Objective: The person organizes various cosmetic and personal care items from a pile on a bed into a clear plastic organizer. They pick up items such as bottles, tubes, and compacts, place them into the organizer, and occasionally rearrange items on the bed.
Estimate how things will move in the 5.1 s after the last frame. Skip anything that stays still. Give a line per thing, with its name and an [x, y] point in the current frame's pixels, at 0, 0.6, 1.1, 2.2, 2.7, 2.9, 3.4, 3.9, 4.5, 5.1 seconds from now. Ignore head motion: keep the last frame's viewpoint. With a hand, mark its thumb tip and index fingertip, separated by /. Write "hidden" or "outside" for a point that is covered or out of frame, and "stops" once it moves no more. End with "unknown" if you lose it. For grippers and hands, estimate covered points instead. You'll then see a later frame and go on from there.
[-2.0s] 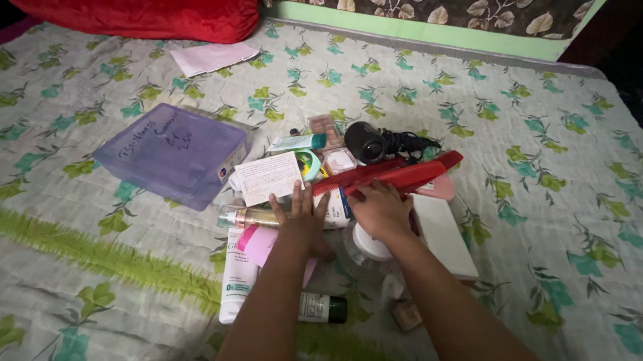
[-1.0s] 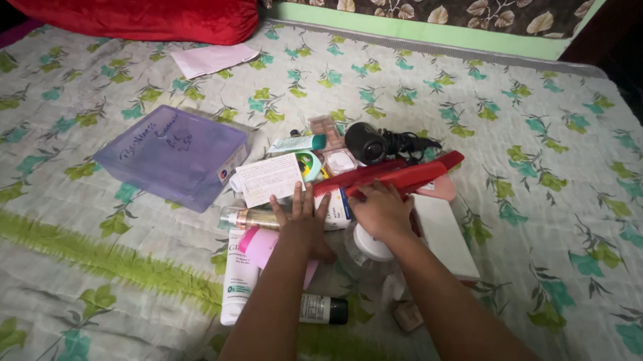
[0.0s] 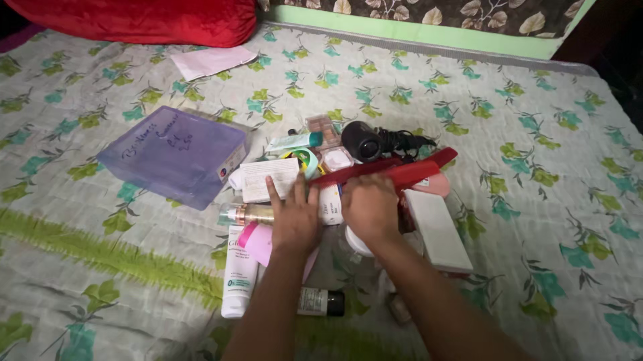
translucent purple plastic organizer box: [175, 156] [175, 156] [175, 156] [163, 153] [166, 184] [165, 189] [138, 169] [148, 171] [191, 192] [205, 199]
gold spray bottle with clear cap: [255, 214] [255, 214] [255, 214] [255, 214] [255, 214] [255, 214] [268, 184] hidden hidden hidden
pink lotion bottle: [271, 250] [271, 250] [271, 250] [271, 250] [324, 251] [321, 257] [313, 273] stops
white tube with black cap: [318, 302] [318, 302] [318, 302] [318, 302] [297, 309] [302, 322] stops
flat rectangular case with printed white label: [270, 180] [276, 184] [266, 178] [266, 178] [266, 178] [266, 178] [267, 157] [280, 168] [327, 181] [327, 181]
red hair straightener: [390, 172] [390, 172] [390, 172] [390, 172] [390, 172] [390, 172] [390, 172] [390, 172] [405, 171] [397, 169]
left hand: [317, 212]/[312, 183] [261, 193]/[261, 170] [195, 203]/[197, 168] [151, 128]/[138, 125] [197, 186]/[201, 177] [198, 196]/[199, 187] [185, 159]/[174, 158] [204, 166]/[193, 157] [247, 208]/[242, 195] [150, 210]/[117, 215]
right hand: [348, 194]/[352, 195] [348, 197]/[353, 204] [349, 195]/[355, 203] [276, 224]/[284, 222] [275, 263]/[273, 230] [295, 245]/[300, 221] [226, 212]/[229, 181] [233, 219]/[246, 189] [260, 220]/[286, 208] [268, 188]/[270, 186]

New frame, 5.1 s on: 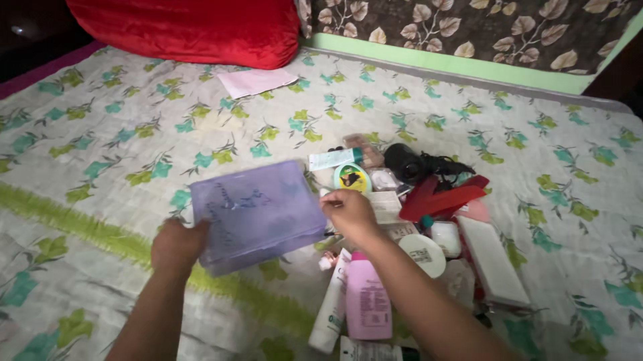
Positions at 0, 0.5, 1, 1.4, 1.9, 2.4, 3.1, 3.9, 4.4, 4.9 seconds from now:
translucent purple plastic organizer box: [258, 215] [260, 200] [249, 204] [262, 207] [232, 208] [237, 239] [219, 218] stops
white tube with white cap: [333, 301] [333, 301] [333, 301] [333, 301] [333, 301] [333, 301] [333, 301] [341, 299] [351, 261] [352, 210]
left hand: [210, 222]/[179, 224] [207, 217]/[209, 233] [216, 235]/[232, 224] [303, 255]/[303, 221] [264, 255]/[263, 250] [249, 221]/[241, 187] [285, 215]/[287, 196] [334, 238]/[327, 241] [345, 237]/[336, 231] [309, 197]/[293, 191]
right hand: [321, 208]/[322, 206] [332, 177]/[322, 163] [313, 179]/[313, 161] [358, 158]/[344, 171] [324, 137]/[319, 119] [291, 230]/[301, 218] [370, 222]/[366, 209] [414, 285]/[398, 223] [397, 244]/[399, 209] [378, 239]/[369, 235]

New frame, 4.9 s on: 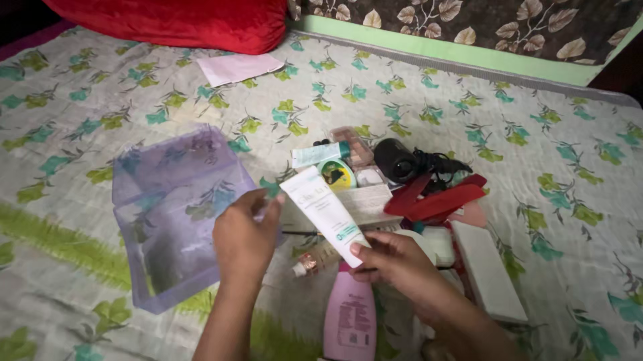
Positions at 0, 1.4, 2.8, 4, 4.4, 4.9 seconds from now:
translucent purple plastic organizer box: [186, 218] [163, 218] [171, 218] stops
white tube with white cap: [325, 217] [271, 145] stops
green and white tube with teal cap: [320, 154] [340, 153] [322, 217] [249, 149] [248, 165] [248, 165]
left hand: [280, 199]/[263, 192] [273, 210]/[265, 202] [303, 195]/[302, 190] [279, 162]/[252, 172] [357, 233]/[341, 200] [286, 228]/[278, 205]
right hand: [356, 247]/[347, 240] [355, 160]/[359, 146] [362, 259]/[354, 234] [378, 226]/[376, 214] [433, 211]/[429, 200] [384, 282]/[394, 215]

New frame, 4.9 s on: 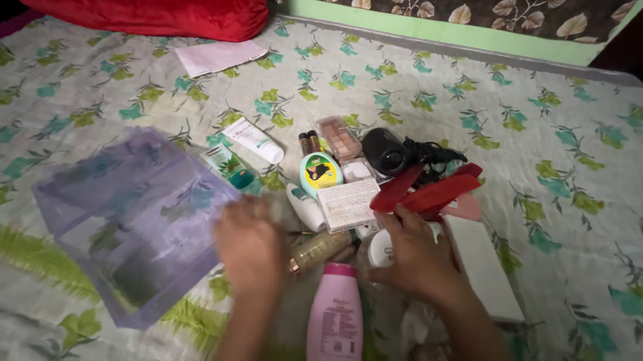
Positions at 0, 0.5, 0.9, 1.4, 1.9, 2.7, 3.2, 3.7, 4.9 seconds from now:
translucent purple plastic organizer box: [136, 226] [125, 181] [205, 222] [193, 216] [187, 221] [160, 194] [195, 210] [168, 210] [103, 177]
left hand: [267, 228]/[258, 204] [183, 185]/[186, 175] [172, 206]/[165, 197] [111, 208]/[121, 212] [86, 194]/[95, 204] outside/[88, 228] [66, 224]/[114, 234] outside/[75, 233] [13, 203]/outside
right hand: [372, 283]/[382, 212] [367, 248]/[383, 202] [369, 234]/[376, 203] [232, 259]/[241, 234] [190, 265]/[200, 229] [225, 179]/[223, 186] [229, 181]/[251, 182] [217, 202]/[227, 198] [235, 195]/[235, 195]

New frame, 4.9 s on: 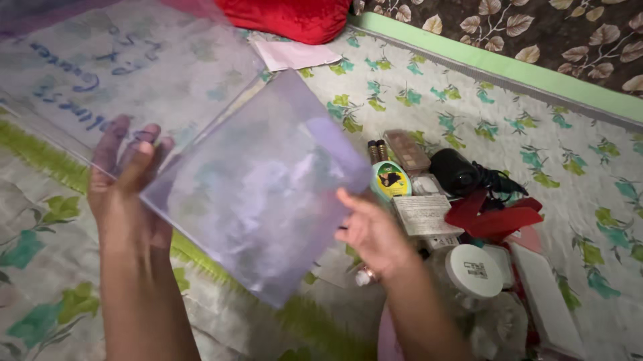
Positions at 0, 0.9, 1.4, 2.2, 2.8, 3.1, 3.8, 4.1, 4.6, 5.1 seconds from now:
translucent purple plastic organizer box: [221, 155] [238, 213] [227, 206] [223, 191] [205, 194] [216, 196] [266, 202] stops
gold spray bottle with clear cap: [396, 260] [396, 260] [396, 260] [396, 260] [396, 260] [396, 260] [396, 260] [396, 260] [407, 256] [422, 248]
thin black makeup brush: hidden hidden hidden hidden [354, 211] [371, 158] [360, 173] stops
left hand: [158, 165]/[134, 145] [154, 213]/[157, 216] [121, 181]/[161, 179] [81, 248]/[143, 224] [155, 209]/[163, 207] [155, 224]/[165, 213] [238, 194]/[205, 211] [287, 179]/[235, 164] [398, 268]/[374, 250] [404, 245]/[383, 227]
right hand: [342, 192]/[329, 192] [312, 206]/[315, 204] [346, 225]/[339, 192] [331, 224]/[327, 200] [353, 215]/[350, 217] [376, 156]/[373, 155] [441, 215]/[438, 200] [504, 262]/[501, 244] [491, 258]/[487, 239] [460, 263]/[463, 230]

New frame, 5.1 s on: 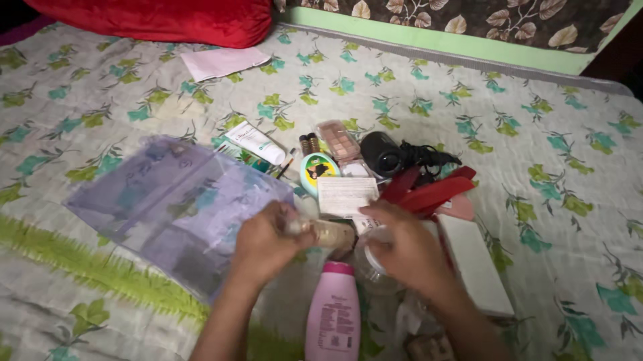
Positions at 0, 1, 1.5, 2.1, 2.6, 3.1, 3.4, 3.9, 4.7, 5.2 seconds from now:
gold spray bottle with clear cap: [321, 235] [315, 228] [311, 234] [328, 215] [316, 237] [297, 230] [265, 193] [238, 190] [235, 185] [236, 185]
left hand: [312, 234]/[294, 219] [290, 195]/[288, 178] [296, 175]/[298, 183] [303, 184]/[294, 174] [306, 183]/[318, 178] [302, 237]/[311, 201] [257, 199]/[239, 157] [131, 187]/[129, 178] [160, 192]/[159, 185] [170, 196]/[171, 184]
right hand: [367, 241]/[366, 208] [308, 262]/[318, 224] [304, 256]/[325, 215] [317, 238]/[340, 214] [321, 250]/[314, 229] [309, 248]/[327, 189] [263, 207]/[261, 140] [227, 184]/[219, 156] [253, 195]/[255, 191] [260, 201]/[259, 188]

